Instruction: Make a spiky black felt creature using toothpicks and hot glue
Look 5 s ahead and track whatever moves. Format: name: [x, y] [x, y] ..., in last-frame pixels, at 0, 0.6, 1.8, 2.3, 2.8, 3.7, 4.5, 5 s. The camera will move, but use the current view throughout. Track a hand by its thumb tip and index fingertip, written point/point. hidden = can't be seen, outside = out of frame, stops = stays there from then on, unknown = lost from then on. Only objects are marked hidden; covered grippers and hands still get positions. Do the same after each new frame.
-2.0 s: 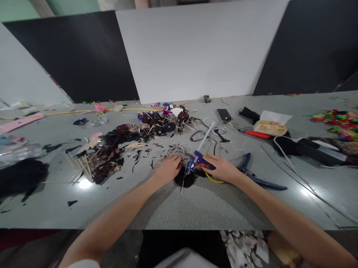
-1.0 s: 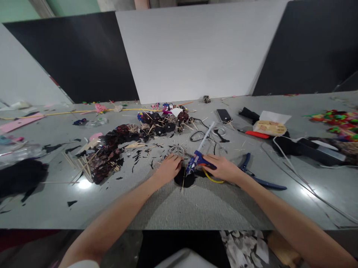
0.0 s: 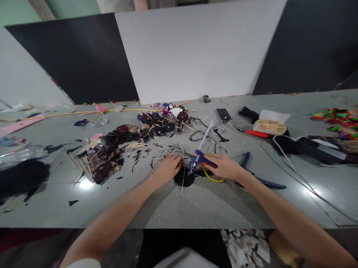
blue hot glue gun: [198, 159] [199, 158] [201, 157] [202, 158] [202, 157] [204, 156] [229, 134] [226, 134]
left hand: [180, 164]/[184, 161] [181, 163]/[184, 161] [180, 164]/[184, 161] [180, 163]/[184, 161] [180, 164]/[184, 161] [180, 163]/[184, 161] [160, 144]/[161, 140] [165, 167]/[165, 166]
right hand: [204, 165]/[199, 158] [207, 164]/[200, 158] [210, 162]/[202, 156] [211, 162]/[203, 156] [211, 162]/[204, 156] [211, 162]/[206, 155] [229, 136]/[226, 139] [226, 138]/[224, 141]

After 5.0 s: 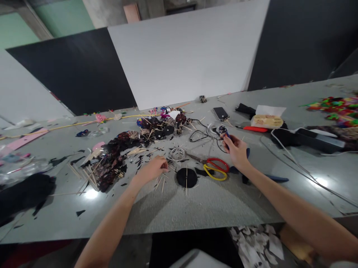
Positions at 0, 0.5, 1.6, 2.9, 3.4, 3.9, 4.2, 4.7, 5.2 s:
blue hot glue gun: [223, 132] [219, 133] [219, 134] [216, 135] stops
wooden toothpick: [169, 165] [176, 161] [191, 173] [192, 177] stops
left hand: [167, 170]/[167, 170] [169, 161]/[174, 161] [193, 171]/[194, 170] [195, 172]/[198, 171] [184, 174]/[197, 178] [186, 174]/[198, 180] stops
right hand: [224, 137]/[222, 139] [221, 138]/[221, 143] [217, 141]/[220, 137] [215, 142]/[217, 139] stops

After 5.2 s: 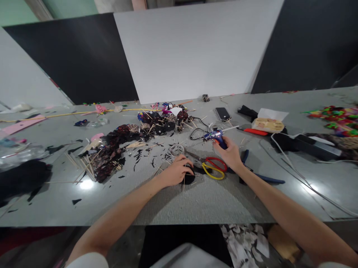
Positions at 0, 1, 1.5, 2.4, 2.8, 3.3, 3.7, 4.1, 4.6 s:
blue hot glue gun: [216, 136] [214, 138] [210, 145] stops
left hand: [186, 170]/[194, 177] [184, 166]/[193, 168] [180, 161]/[187, 163] [179, 164]/[189, 162] stops
right hand: [214, 143]/[216, 140] [213, 144]/[215, 142] [209, 148]/[214, 143] [200, 184]/[195, 175] [201, 184]/[195, 176] [198, 185]/[193, 175] [195, 183]/[191, 176] [194, 180]/[190, 177] [194, 180]/[189, 178]

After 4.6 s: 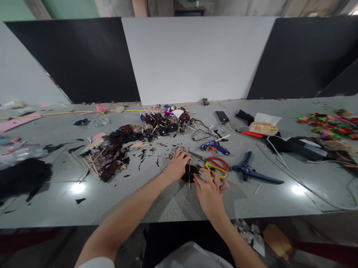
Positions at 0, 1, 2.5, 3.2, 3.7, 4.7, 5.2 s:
blue hot glue gun: [212, 146] [212, 146] [212, 145] [216, 139] [204, 148] [198, 156] [197, 156]
left hand: [183, 165]/[192, 161] [184, 165]/[192, 161] [181, 164]/[192, 161] [162, 155]/[169, 154] [166, 158]/[172, 158] [181, 173]/[181, 159] [180, 170]/[181, 160]
right hand: [198, 179]/[193, 177] [199, 180]/[193, 176] [220, 142]/[219, 145] [216, 146]/[222, 142] [205, 157]/[209, 148] [203, 162]/[200, 154] [203, 162]/[200, 154]

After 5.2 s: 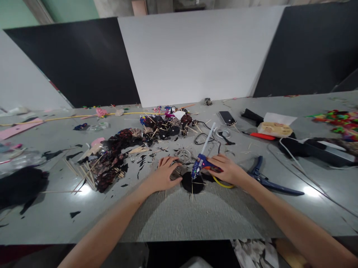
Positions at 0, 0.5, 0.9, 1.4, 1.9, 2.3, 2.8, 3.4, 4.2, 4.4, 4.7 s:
left hand: [181, 179]/[183, 167] [175, 169]/[176, 170] [182, 175]/[182, 169] [185, 185]/[185, 170] [185, 186]/[185, 171] [185, 186]/[185, 171] [184, 182]/[184, 171] [183, 183]/[184, 170] stops

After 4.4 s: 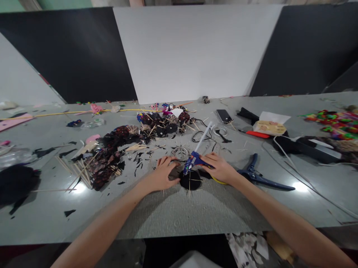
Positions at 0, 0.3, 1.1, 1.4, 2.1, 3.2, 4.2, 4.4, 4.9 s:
blue hot glue gun: [194, 159] [193, 159] [192, 160] [192, 160] [191, 159] [206, 145] [204, 147] stops
wooden toothpick: hidden hidden [164, 166] [164, 167] [161, 167] [177, 168] [183, 177] stops
left hand: [179, 180]/[181, 167] [178, 179]/[182, 167] [163, 165]/[163, 165] [165, 167]/[162, 168] [154, 168]/[152, 166] [170, 168]/[175, 169] [178, 173]/[180, 176] stops
right hand: [201, 165]/[197, 157] [201, 165]/[196, 158] [200, 165]/[195, 158] [200, 165]/[195, 158] [199, 166]/[194, 158] [206, 155]/[210, 148] [205, 156]/[208, 148] stops

